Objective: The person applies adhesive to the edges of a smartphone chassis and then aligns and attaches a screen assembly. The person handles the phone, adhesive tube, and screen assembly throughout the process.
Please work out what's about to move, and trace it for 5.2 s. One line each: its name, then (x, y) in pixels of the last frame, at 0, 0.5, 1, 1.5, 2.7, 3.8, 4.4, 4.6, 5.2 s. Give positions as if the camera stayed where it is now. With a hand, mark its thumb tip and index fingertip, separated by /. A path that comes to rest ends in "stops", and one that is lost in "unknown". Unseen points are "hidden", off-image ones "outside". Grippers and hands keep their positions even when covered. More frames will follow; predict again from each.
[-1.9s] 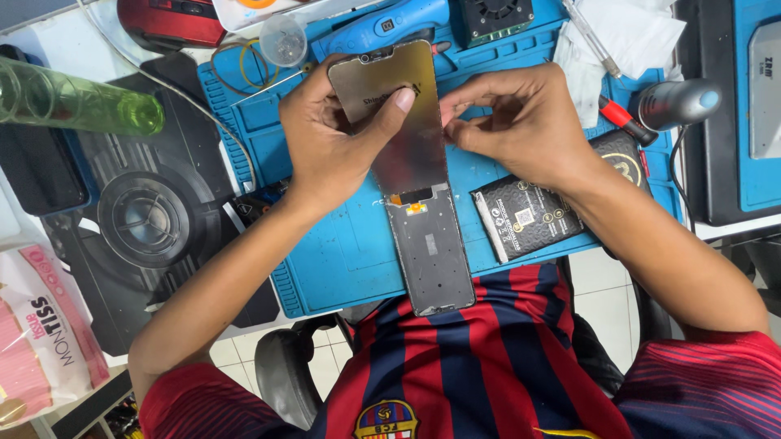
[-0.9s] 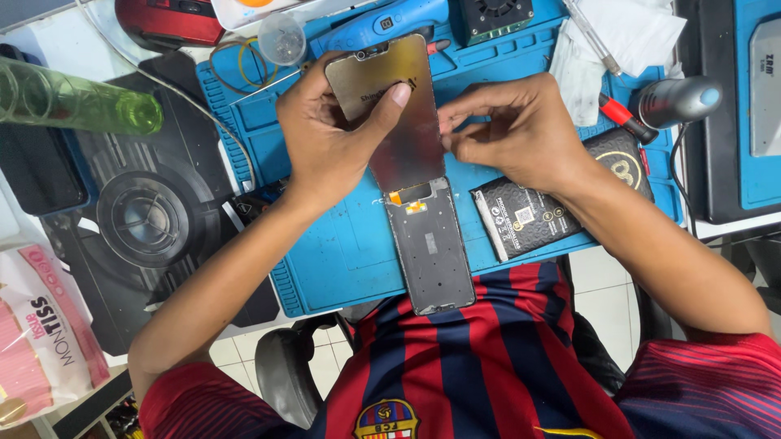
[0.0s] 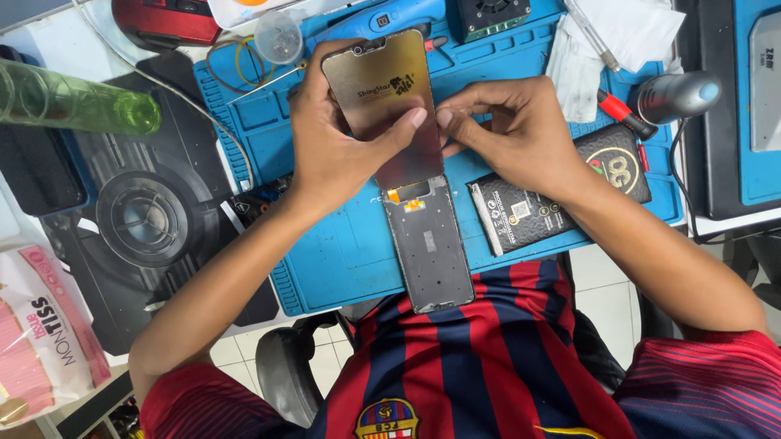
right hand: (447, 119)/(436, 112) (452, 128)/(439, 119) (448, 122)/(438, 118) (452, 153)/(442, 130) (456, 161)/(443, 150) (456, 166)/(446, 160) (452, 160)/(442, 158) (454, 163)/(443, 159) (473, 133)/(470, 122)

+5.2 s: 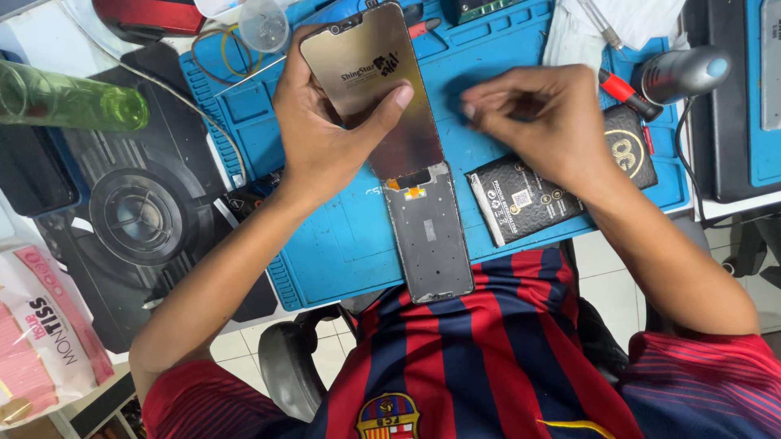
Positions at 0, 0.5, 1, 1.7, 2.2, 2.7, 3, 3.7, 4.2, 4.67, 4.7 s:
left hand: (403, 93)/(354, 40) (403, 93)/(357, 42) (404, 89)/(355, 31) (403, 81)/(365, 28) (404, 84)/(369, 34) (399, 81)/(358, 29) stops
right hand: (472, 116)/(469, 104) (480, 135)/(467, 110) (449, 141)/(449, 144) (446, 148)/(440, 146) (449, 159)/(440, 150) (450, 155)/(445, 157) (447, 159)/(445, 162) (448, 171)/(443, 161) (448, 172)/(443, 163) (446, 167)/(442, 155) (446, 166)/(442, 154)

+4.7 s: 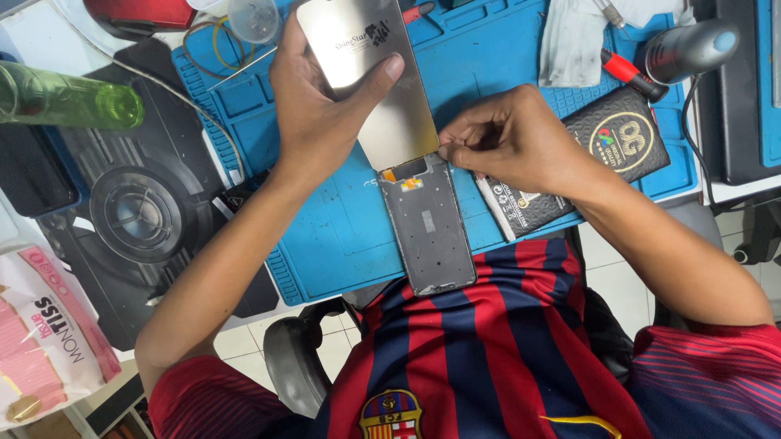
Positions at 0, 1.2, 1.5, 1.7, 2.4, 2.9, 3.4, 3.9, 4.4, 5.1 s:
right hand: (448, 153)/(444, 141) (449, 158)/(445, 144) (449, 155)/(445, 141) (449, 150)/(447, 141) (445, 153)/(440, 144) (453, 143)/(448, 136) (462, 120)/(463, 111) (447, 155)/(437, 143) (444, 154)/(441, 145) (448, 144)/(444, 137)

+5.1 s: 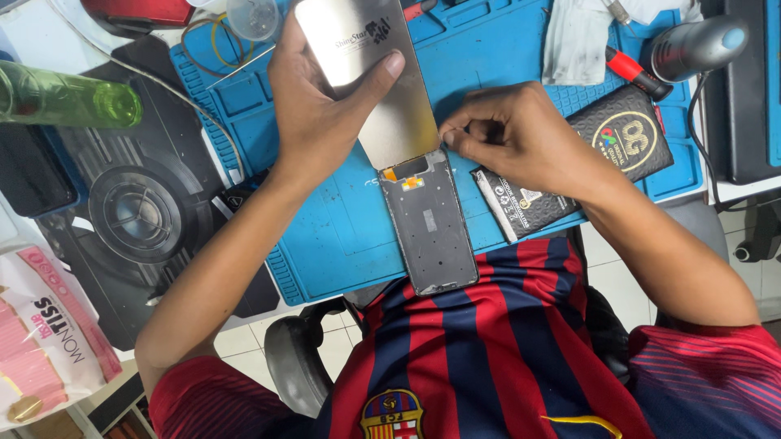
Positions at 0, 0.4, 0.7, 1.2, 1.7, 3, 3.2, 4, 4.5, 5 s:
right hand: (450, 141)/(446, 134) (447, 147)/(442, 138) (446, 147)/(444, 140) (467, 108)/(466, 115) (457, 164)/(449, 139) (446, 143)/(442, 138) (445, 137)/(444, 137) (448, 146)/(444, 142) (442, 129)/(444, 140) (450, 145)/(447, 140)

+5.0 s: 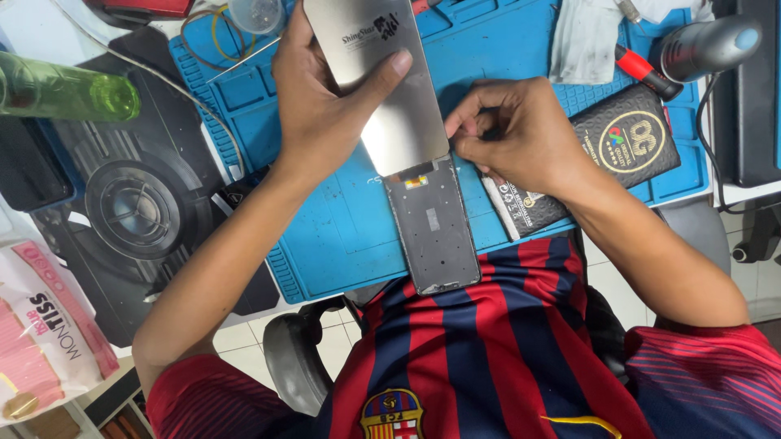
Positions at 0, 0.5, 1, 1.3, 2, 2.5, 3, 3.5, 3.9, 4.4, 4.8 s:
silver-backed phone screen assembly: (379, 77) (375, 70) (384, 85) (399, 80) (404, 69) (396, 69) stops
left hand: (403, 60)/(364, 12) (395, 60)/(365, 29) (332, 47)/(350, 34) (301, 25)/(340, 1) (296, 18)/(307, 13) (305, 23)/(312, 23) (306, 28)/(316, 27) (296, 26)/(312, 22) (313, 35)/(320, 23) (307, 32)/(319, 16) (312, 37)/(320, 26)
right hand: (454, 141)/(450, 136) (487, 90)/(502, 103) (411, 91)/(409, 75) (425, 90)/(421, 74) (427, 82)/(426, 72) (417, 80)/(421, 76) (412, 80)/(419, 74) (410, 76)/(413, 64) (405, 69)/(399, 53) stops

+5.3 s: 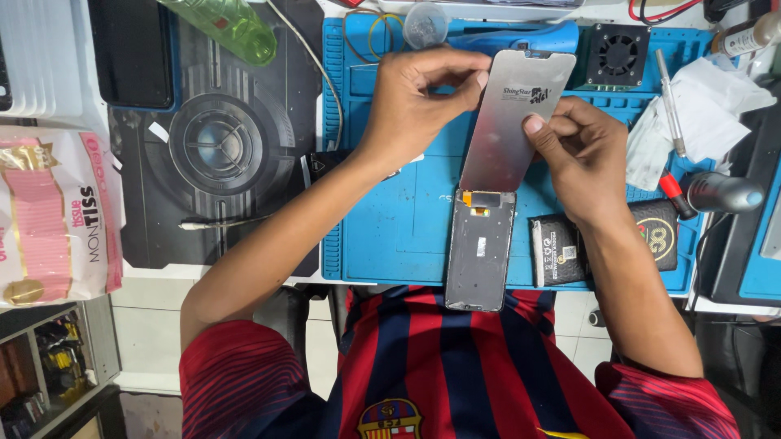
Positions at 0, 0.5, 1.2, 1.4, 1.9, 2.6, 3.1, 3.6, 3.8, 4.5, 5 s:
left hand: (485, 81)/(491, 62) (481, 93)/(490, 59) (481, 72)/(489, 64) (481, 76)/(488, 66) (473, 87)/(482, 68) (480, 92)/(486, 71) (476, 112)/(480, 69) (475, 107)/(483, 99) (477, 104)/(483, 97) (475, 106)/(479, 98) (469, 113)/(482, 99)

